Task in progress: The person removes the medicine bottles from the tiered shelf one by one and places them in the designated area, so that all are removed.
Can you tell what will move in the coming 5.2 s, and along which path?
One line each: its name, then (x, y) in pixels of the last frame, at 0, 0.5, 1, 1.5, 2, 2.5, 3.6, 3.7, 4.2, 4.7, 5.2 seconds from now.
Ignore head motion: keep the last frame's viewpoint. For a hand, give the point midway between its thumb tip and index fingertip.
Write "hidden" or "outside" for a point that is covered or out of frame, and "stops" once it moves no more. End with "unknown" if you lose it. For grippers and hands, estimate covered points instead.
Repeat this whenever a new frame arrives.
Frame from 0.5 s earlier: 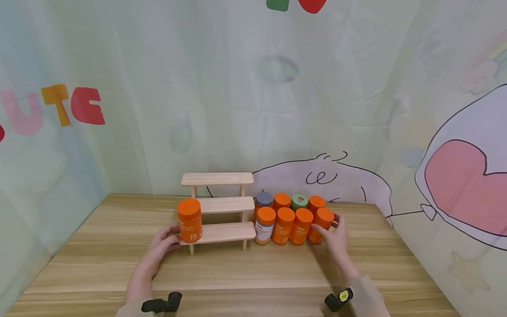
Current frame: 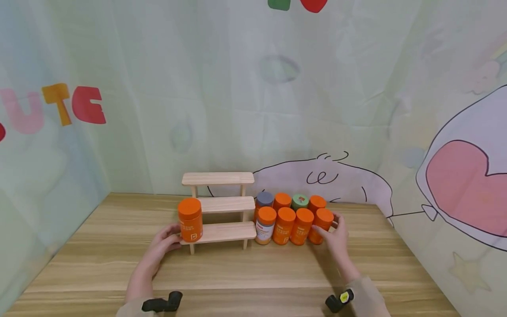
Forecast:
orange medicine bottle with white logo: (191, 220) (191, 220) (191, 220) (191, 220) (191, 220) (191, 220) (192, 220) (192, 220) (192, 221) (192, 222) (204, 226)
right hand: (312, 218) (313, 215) (314, 200) (293, 183) (258, 175) (213, 185) (179, 211) (178, 212) (179, 212) (180, 213) (191, 216)

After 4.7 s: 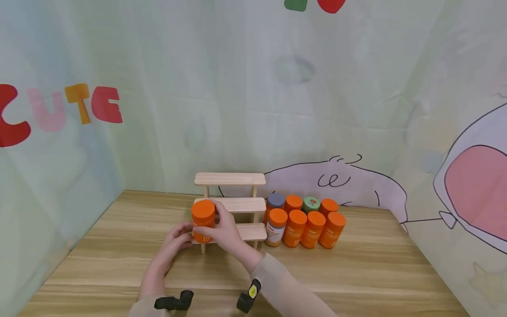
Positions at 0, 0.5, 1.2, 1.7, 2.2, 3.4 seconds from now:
orange medicine bottle with white logo: (204, 221) (215, 225) (243, 232) (264, 234) (281, 241) (283, 246)
right hand: (192, 212) (203, 216) (232, 222) (253, 225) (269, 231) (272, 236)

